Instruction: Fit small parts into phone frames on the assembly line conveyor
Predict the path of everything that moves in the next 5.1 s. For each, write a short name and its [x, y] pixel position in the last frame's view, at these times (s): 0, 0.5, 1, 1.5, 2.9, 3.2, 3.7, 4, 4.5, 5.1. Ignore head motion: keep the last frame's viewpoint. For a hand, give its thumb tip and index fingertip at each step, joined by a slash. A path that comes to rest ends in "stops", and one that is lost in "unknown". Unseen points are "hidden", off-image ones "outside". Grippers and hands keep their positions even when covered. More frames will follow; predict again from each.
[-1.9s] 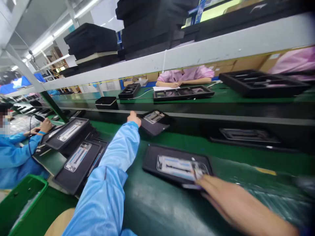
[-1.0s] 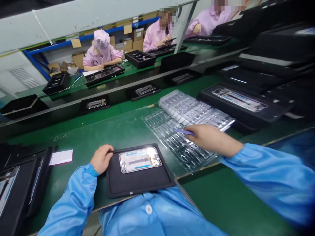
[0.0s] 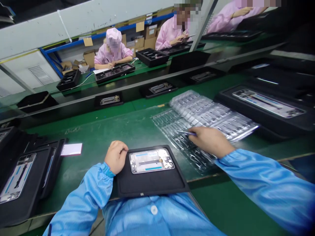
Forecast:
blue plastic pry tool: [188, 133] [187, 123] [155, 141] [156, 148] [153, 157] [159, 153] [179, 143] [171, 151] [171, 154] [168, 156]
left hand: [123, 149]/[127, 151] [154, 149]/[155, 147] [151, 153]/[152, 153] [149, 149]/[149, 150] [149, 170]/[143, 152] [148, 171]/[143, 156] [149, 170]/[144, 158] stops
right hand: [191, 133]/[191, 133] [173, 130]/[174, 129] [147, 152]/[151, 150] [151, 147]/[148, 149] [156, 155]/[153, 155] [159, 159]/[153, 154] [165, 145]/[160, 145] [158, 151]/[158, 152] [157, 153]/[156, 152] [155, 154]/[154, 154]

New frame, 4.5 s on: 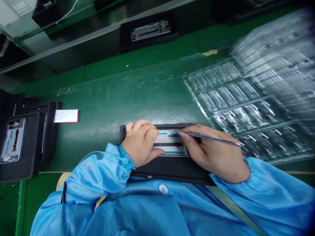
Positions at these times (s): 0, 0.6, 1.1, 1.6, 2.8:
blue plastic pry tool: [209, 138] [204, 142] [206, 140] [206, 138] [214, 136]

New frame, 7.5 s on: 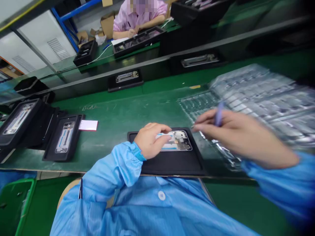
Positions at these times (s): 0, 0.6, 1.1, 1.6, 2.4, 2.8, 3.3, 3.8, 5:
blue plastic pry tool: [219, 114] [186, 139] [190, 142] [227, 124] [194, 156] [191, 182] [180, 146] [178, 147] [176, 149]
left hand: [169, 136]/[170, 133] [177, 136]/[176, 137] [170, 142]/[166, 135] [173, 145]/[173, 147] [171, 140]/[169, 145] [181, 148]/[177, 156] [166, 155]/[163, 139] [167, 157]/[162, 141] [167, 155]/[162, 142]
right hand: [187, 127]/[190, 127] [180, 138]/[174, 132] [187, 137]/[180, 135] [229, 123]/[228, 121] [176, 147]/[171, 139] [194, 161]/[173, 159] [176, 136]/[173, 138] [176, 140]/[171, 140] [172, 140]/[169, 140]

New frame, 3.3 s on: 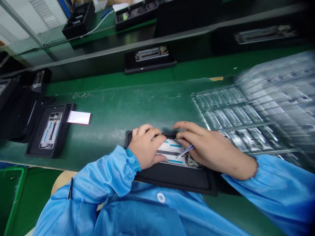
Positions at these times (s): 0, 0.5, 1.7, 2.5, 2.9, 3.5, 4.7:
blue plastic pry tool: [186, 151] [182, 152] [180, 155] [178, 156] [179, 152] [179, 158] [233, 144]
right hand: [183, 139]/[178, 141] [182, 143]/[175, 142] [176, 144]/[173, 142] [181, 146]/[173, 145] [182, 145]/[173, 145] [178, 146]/[174, 145] [197, 143]/[190, 137]

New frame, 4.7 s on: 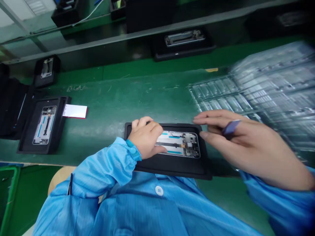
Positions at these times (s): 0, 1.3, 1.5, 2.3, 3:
blue plastic pry tool: [230, 128] [206, 134] [207, 134] [206, 138] [203, 138]
right hand: [196, 130]/[189, 125] [181, 130]/[181, 134] [180, 131]/[180, 135] [180, 133]/[179, 136] [177, 133]/[175, 135]

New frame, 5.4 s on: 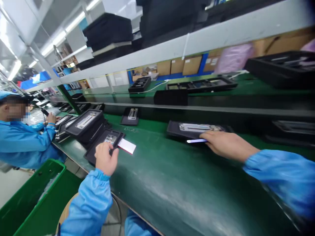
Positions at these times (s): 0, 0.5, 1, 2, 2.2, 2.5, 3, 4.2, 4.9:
black tray with phone frame: [199, 132] [212, 120] stops
black tray with phone frame: [131, 115] [139, 118] [149, 121] [201, 205] [201, 205] [201, 205] [201, 205] [202, 228] [201, 225]
blue plastic pry tool: [196, 140] hidden hidden outside outside outside [250, 203] outside outside

